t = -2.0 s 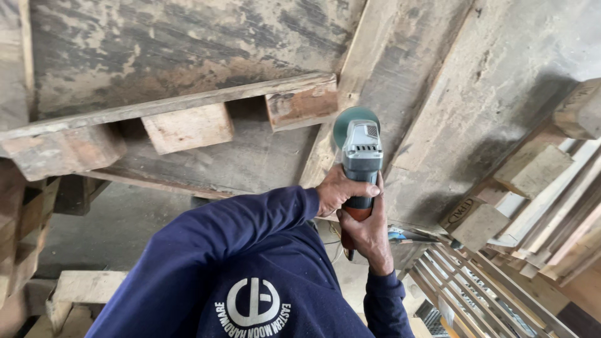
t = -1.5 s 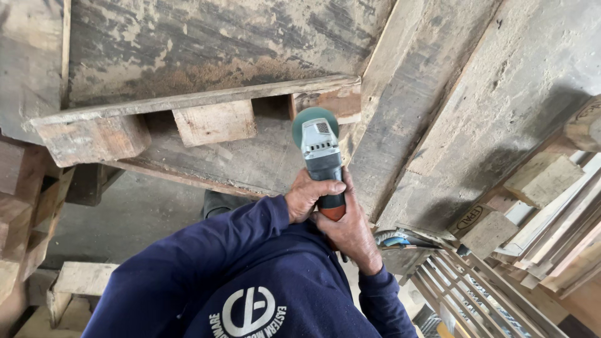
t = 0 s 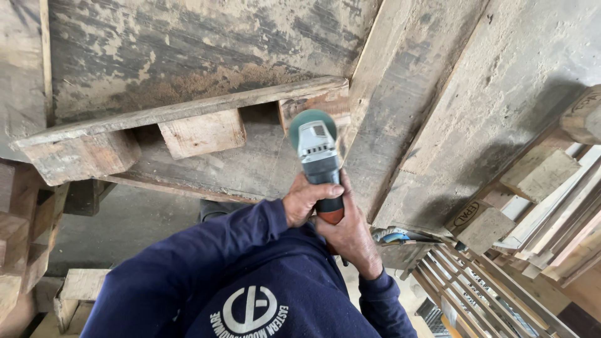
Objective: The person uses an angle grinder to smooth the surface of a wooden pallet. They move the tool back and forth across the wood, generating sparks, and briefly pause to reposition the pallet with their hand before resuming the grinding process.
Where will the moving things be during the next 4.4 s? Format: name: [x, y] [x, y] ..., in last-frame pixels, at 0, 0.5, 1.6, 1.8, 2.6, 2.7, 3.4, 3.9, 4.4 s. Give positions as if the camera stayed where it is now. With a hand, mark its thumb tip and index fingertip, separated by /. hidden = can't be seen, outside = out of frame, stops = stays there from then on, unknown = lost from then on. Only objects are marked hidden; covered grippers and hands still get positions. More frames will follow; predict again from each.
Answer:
angle grinder with green disc: [320, 165] [336, 160] [324, 166] [304, 171] [362, 167] [366, 167] [323, 153] [346, 153] [363, 151]
left hand: [341, 190]/[341, 176] [354, 184]/[355, 172] [343, 192]/[342, 176] [324, 195]/[326, 183] [377, 193]/[379, 181] [380, 192]/[381, 181] [341, 176]/[339, 162] [363, 178]/[364, 168] [378, 175]/[380, 164]
right hand: [318, 216]/[346, 168] [326, 209]/[361, 163] [314, 215]/[349, 168] [300, 222]/[329, 173] [345, 213]/[381, 173] [347, 215]/[382, 180] [315, 204]/[348, 155] [336, 204]/[370, 160] [342, 196]/[382, 159]

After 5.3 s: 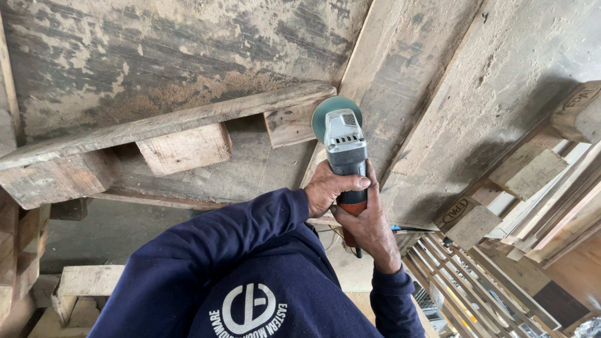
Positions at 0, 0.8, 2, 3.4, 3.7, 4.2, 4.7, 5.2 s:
angle grinder with green disc: [347, 156] [336, 164] [348, 148] [344, 147] [342, 158] [315, 172] [310, 172] [335, 168]
left hand: [366, 183]/[367, 172] [355, 191]/[354, 177] [368, 174]/[367, 163] [362, 181]/[360, 170] [362, 186]/[360, 172] [335, 195]/[334, 185] [331, 200]/[332, 189] [355, 196]/[354, 180]
right hand: [335, 207]/[371, 159] [325, 218]/[359, 168] [338, 201]/[373, 154] [330, 205]/[351, 170] [330, 212]/[351, 173] [310, 229]/[340, 175] [307, 230]/[332, 176] [327, 220]/[361, 171]

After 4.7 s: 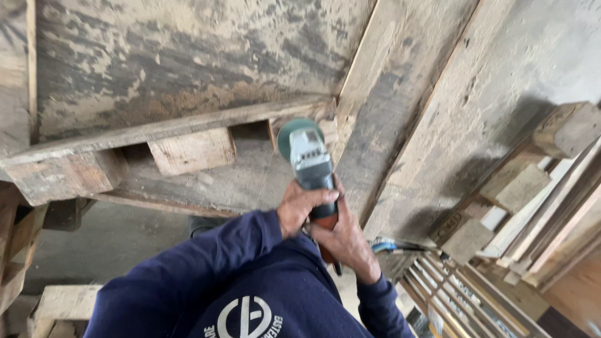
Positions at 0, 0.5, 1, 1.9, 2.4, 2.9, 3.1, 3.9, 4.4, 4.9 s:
angle grinder with green disc: [313, 170] [337, 167] [320, 167] [328, 164] [329, 161] [352, 177] [354, 166] [347, 174] [319, 181] [321, 187]
left hand: [333, 196]/[334, 187] [356, 194]/[355, 179] [342, 192]/[341, 177] [349, 189]/[347, 174] [347, 183]/[347, 171] [373, 202]/[372, 193] [372, 193]/[371, 186] [366, 198]/[365, 191] [340, 202]/[340, 191] [340, 212]/[339, 200]
right hand: [310, 226]/[334, 175] [329, 217]/[362, 171] [320, 221]/[350, 172] [322, 216]/[357, 169] [323, 212]/[355, 165] [343, 229]/[373, 184] [343, 220]/[370, 178] [337, 227]/[365, 182] [311, 232]/[340, 184] [309, 238]/[339, 194]

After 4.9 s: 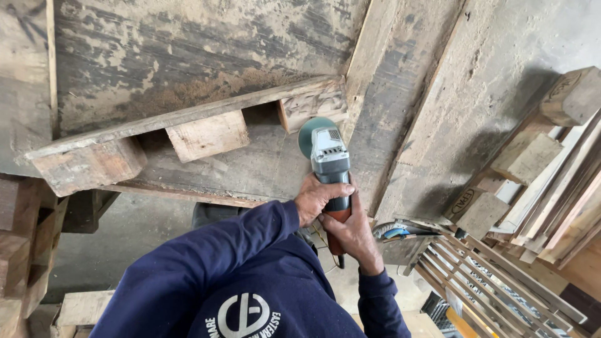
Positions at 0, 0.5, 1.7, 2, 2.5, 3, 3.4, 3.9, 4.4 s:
angle grinder with green disc: [331, 166] [353, 157] [328, 151] [338, 158] [262, 184] [215, 180] [228, 159] [279, 149] [249, 150]
left hand: [351, 189]/[349, 178] [369, 182]/[368, 173] [350, 174]/[351, 165] [355, 181]/[356, 169] [283, 205]/[287, 197] [235, 198]/[243, 185] [249, 177]/[256, 165] [298, 171]/[304, 160] [270, 171]/[274, 162]
right hand: [322, 217]/[349, 173] [338, 205]/[367, 168] [321, 201]/[350, 154] [327, 206]/[357, 167] [262, 241]/[290, 185] [223, 237]/[245, 176] [235, 213]/[257, 154] [277, 204]/[305, 149] [256, 211]/[278, 152]

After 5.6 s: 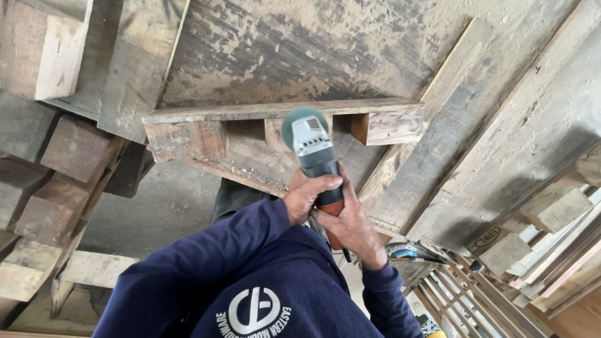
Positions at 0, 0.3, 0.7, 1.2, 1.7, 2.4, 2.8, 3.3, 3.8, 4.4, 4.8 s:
angle grinder with green disc: [316, 158] [338, 162] [269, 163] [328, 169] [290, 172] [310, 166] [338, 162] [320, 184] [330, 174] [337, 172] [330, 179]
left hand: [337, 182]/[337, 171] [357, 186]/[358, 178] [289, 183]/[293, 170] [344, 194]/[347, 184] [308, 194]/[312, 186] [327, 188]/[330, 180] [354, 186]/[357, 181] [339, 209]/[340, 199] [347, 202]/[347, 192] [350, 200]/[350, 193] [343, 206]/[345, 197]
right hand: [314, 213]/[341, 162] [327, 214]/[359, 168] [274, 220]/[300, 164] [312, 220]/[346, 174] [279, 223]/[315, 175] [299, 219]/[332, 171] [323, 214]/[356, 171] [308, 233]/[343, 189] [318, 227]/[349, 184] [321, 224]/[341, 193] [313, 229]/[344, 194]

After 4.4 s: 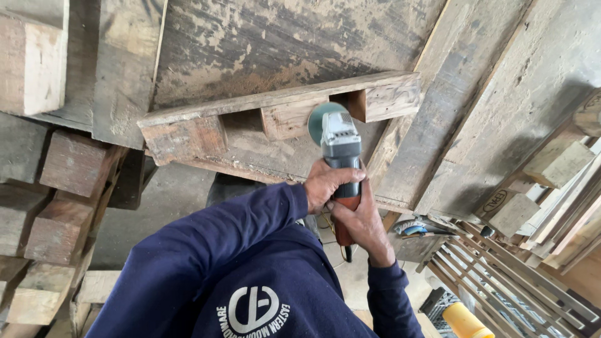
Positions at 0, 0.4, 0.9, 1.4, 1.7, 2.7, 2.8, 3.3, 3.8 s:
angle grinder with green disc: [341, 151] [335, 160] [301, 183] [348, 172] [368, 165] [288, 164] [289, 171] [282, 159] [297, 141]
left hand: [358, 178]/[357, 171] [352, 184]/[352, 176] [321, 201]/[319, 189] [368, 193]/[366, 183] [386, 186]/[384, 174] [307, 191]/[310, 183] [307, 193]/[310, 184] [303, 178]/[306, 171] [317, 160]/[320, 152]
right hand: [331, 205]/[347, 172] [324, 212]/[350, 173] [306, 236]/[328, 182] [345, 221]/[370, 173] [362, 215]/[386, 167] [283, 220]/[315, 171] [280, 224]/[313, 174] [278, 212]/[311, 162] [296, 196]/[324, 143]

